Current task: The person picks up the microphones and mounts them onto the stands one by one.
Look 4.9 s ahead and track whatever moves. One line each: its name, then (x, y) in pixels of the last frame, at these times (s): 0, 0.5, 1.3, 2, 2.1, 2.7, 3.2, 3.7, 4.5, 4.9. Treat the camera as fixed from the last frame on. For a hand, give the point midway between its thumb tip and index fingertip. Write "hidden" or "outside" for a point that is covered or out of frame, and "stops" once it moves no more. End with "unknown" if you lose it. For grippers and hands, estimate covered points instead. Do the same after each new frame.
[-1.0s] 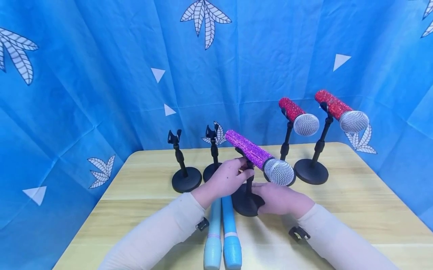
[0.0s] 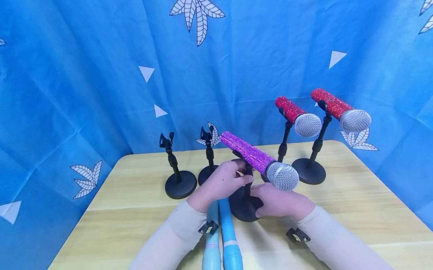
purple glitter microphone: (260, 161) (260, 160) (260, 160) (260, 161) (260, 160) (259, 151) (257, 138) stops
left hand: (250, 177) (250, 177) (248, 173) (248, 172) (248, 172) (248, 164) (248, 153) stops
right hand: (252, 209) (252, 208) (244, 188) (244, 170) (243, 171) (243, 173) (244, 180) (247, 180) (248, 177) (245, 176)

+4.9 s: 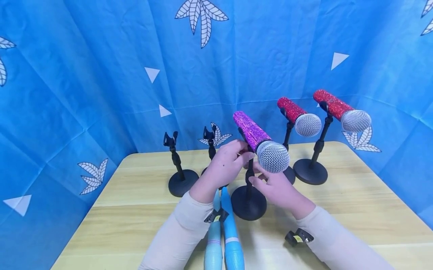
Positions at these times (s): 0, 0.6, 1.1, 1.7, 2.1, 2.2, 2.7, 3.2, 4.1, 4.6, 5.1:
left hand: (250, 154) (250, 154) (250, 153) (250, 153) (250, 154) (250, 154) (250, 154) (247, 160) (249, 209) (246, 222) (245, 213)
right hand: (247, 175) (244, 176) (248, 179) (246, 178) (247, 179) (247, 178) (245, 175) (247, 183) (255, 209) (254, 216) (253, 210)

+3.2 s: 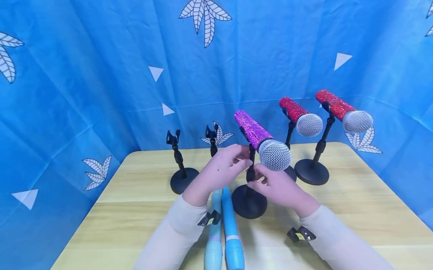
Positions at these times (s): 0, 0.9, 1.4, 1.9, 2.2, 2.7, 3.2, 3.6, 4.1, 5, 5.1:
purple glitter microphone: (261, 140) (260, 140) (261, 140) (259, 135) (256, 128) (256, 119) (257, 116) stops
black microphone stand: (250, 183) (250, 184) (251, 184) (250, 179) (249, 172) (249, 163) (250, 160) (250, 161) (249, 160) (246, 161) (246, 161)
pale teal toy microphone: (214, 237) (214, 237) (214, 237) (214, 237) (214, 237) (214, 237) (218, 233) (225, 234) (238, 233) (226, 231) (226, 231)
left hand: (248, 158) (249, 207) (247, 220) (245, 211) (244, 201) (245, 189) (246, 186) (246, 185) (243, 182) (205, 146) (205, 145)
right hand: (248, 182) (256, 208) (255, 215) (253, 209) (252, 200) (251, 188) (251, 185) (251, 184) (252, 185) (248, 207) (248, 210)

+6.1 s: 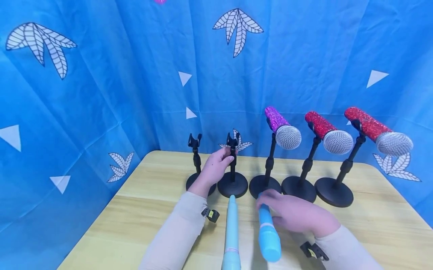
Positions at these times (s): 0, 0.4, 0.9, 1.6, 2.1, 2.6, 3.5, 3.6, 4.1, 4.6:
bright blue toy microphone: (267, 228) (250, 243) (260, 197) (275, 172) (262, 157) (253, 144) (245, 147) (244, 149) (248, 152) (247, 169)
black microphone stand: (233, 164) (234, 165) (234, 173) (240, 188) (243, 192) (243, 192) (243, 191) (243, 192) (243, 192) (243, 196)
left hand: (232, 153) (233, 157) (233, 164) (240, 180) stops
right hand: (262, 216) (243, 231) (252, 201) (263, 175) (252, 159) (242, 146) (235, 151) (236, 150) (234, 162) (234, 168)

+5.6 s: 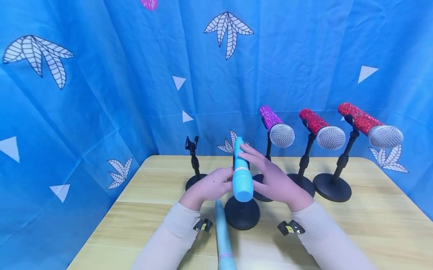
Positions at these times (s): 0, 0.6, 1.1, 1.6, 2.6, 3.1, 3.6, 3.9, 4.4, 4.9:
bright blue toy microphone: (242, 170) (242, 169) (243, 170) (243, 169) (247, 170) (246, 170) (246, 169) (246, 164) (246, 152) (248, 150)
left hand: (240, 182) (239, 186) (239, 185) (240, 185) (242, 182) (241, 181) (241, 181) (240, 176) (236, 168) (239, 165)
right hand: (239, 169) (246, 215) (247, 220) (247, 219) (247, 218) (243, 205) (237, 184) (239, 184) (237, 180) (236, 190)

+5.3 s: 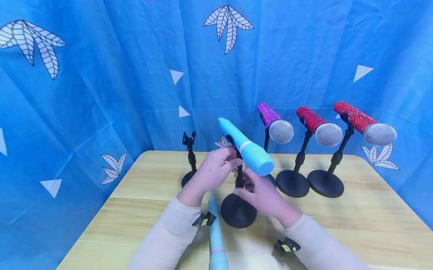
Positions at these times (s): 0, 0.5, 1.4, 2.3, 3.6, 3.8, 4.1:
left hand: (238, 162) (239, 162) (239, 162) (238, 162) (238, 162) (238, 163) (236, 175)
right hand: (233, 183) (236, 183) (235, 181) (237, 182) (235, 188) (237, 190) (245, 196)

